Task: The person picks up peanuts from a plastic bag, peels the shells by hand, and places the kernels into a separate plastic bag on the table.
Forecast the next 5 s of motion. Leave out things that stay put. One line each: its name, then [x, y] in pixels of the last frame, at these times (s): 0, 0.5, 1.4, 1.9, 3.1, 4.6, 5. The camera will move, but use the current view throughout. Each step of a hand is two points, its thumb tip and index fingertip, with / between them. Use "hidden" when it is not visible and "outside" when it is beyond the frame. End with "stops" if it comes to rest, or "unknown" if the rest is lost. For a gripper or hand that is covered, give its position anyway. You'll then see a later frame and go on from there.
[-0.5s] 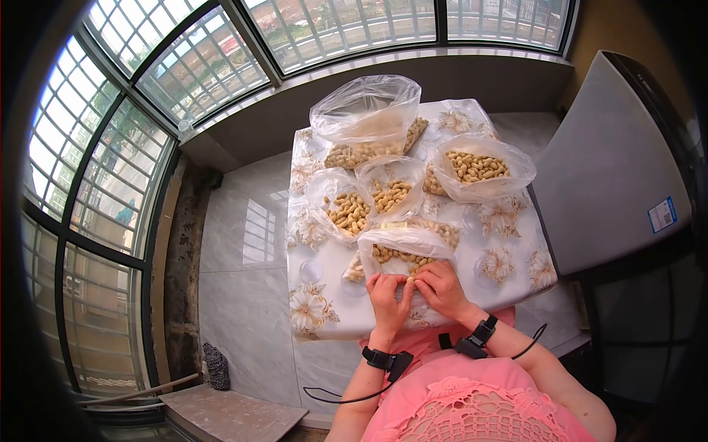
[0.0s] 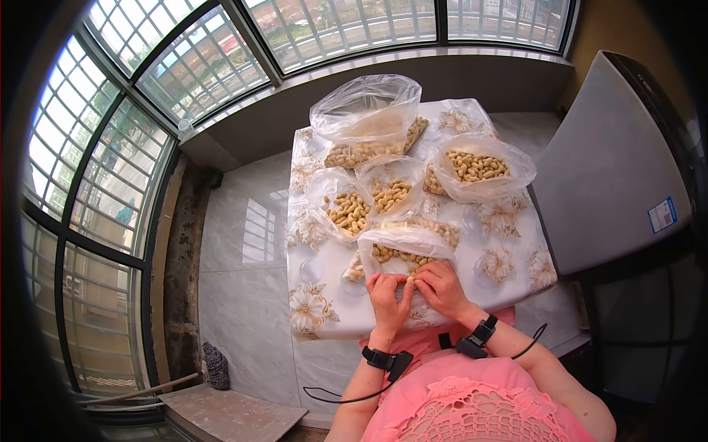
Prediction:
right hand: [416, 283]/[418, 279] [415, 283]/[418, 279] [416, 286]/[418, 280] [415, 285]/[418, 280] [415, 284]/[417, 280] [419, 281]/[422, 279] [422, 279]/[426, 256]

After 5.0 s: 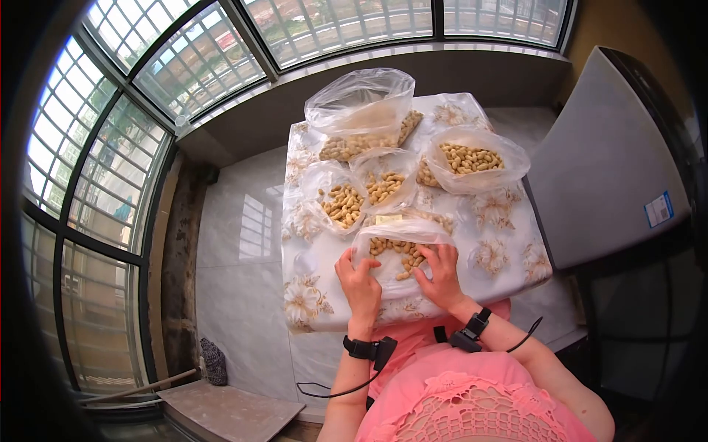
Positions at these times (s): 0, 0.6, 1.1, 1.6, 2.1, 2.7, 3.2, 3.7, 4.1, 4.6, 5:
left hand: [364, 277]/[372, 259] [393, 278]/[397, 266] [398, 277]/[399, 267] [403, 279]/[395, 256] [402, 278]/[393, 255] [398, 278]/[393, 259] [398, 281]/[397, 262] [398, 278]/[398, 263] [399, 278]/[399, 266] stops
right hand: [416, 271]/[419, 247] [412, 272]/[417, 264] [426, 267]/[422, 251] [417, 270]/[412, 243] [414, 268]/[411, 237] [413, 274]/[410, 257] [415, 275]/[414, 265] [411, 279]/[412, 270] stops

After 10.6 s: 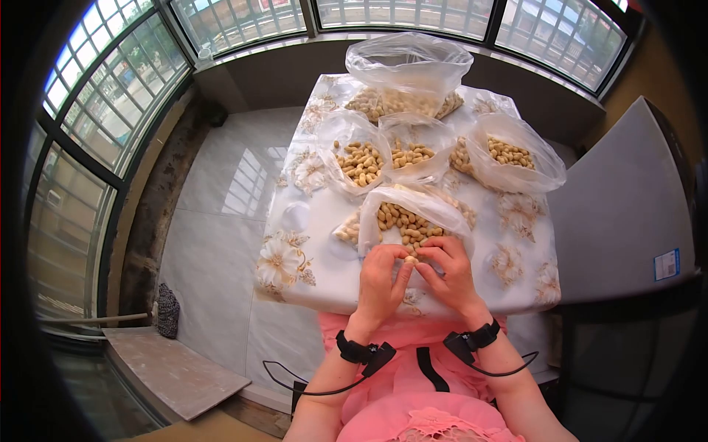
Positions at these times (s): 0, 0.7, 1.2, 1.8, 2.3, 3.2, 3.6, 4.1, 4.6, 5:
left hand: [410, 262]/[406, 256] [347, 171]/[342, 162] [381, 236]/[384, 220] [411, 259]/[413, 248] [412, 259]/[411, 251] [415, 260]/[417, 248] [412, 259]/[411, 249] stops

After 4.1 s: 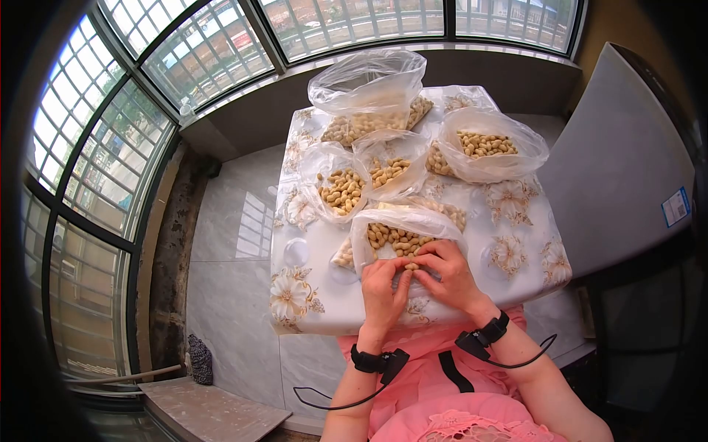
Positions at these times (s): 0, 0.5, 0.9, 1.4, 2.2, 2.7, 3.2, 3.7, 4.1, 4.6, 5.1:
peanut in shell: [412, 266] [413, 266] [413, 266] [411, 265] [412, 265] [412, 266] [413, 265] [411, 266] [410, 266] [396, 273] [375, 157]
left hand: [408, 271]/[407, 262] [405, 267]/[407, 260] [404, 267]/[406, 260] [403, 268]/[405, 260] [406, 268]/[407, 257] [409, 266]/[405, 264] [412, 269]/[407, 262] [411, 268]/[404, 267] [409, 269]/[405, 264] [395, 276]/[393, 271] [375, 160]/[367, 156]

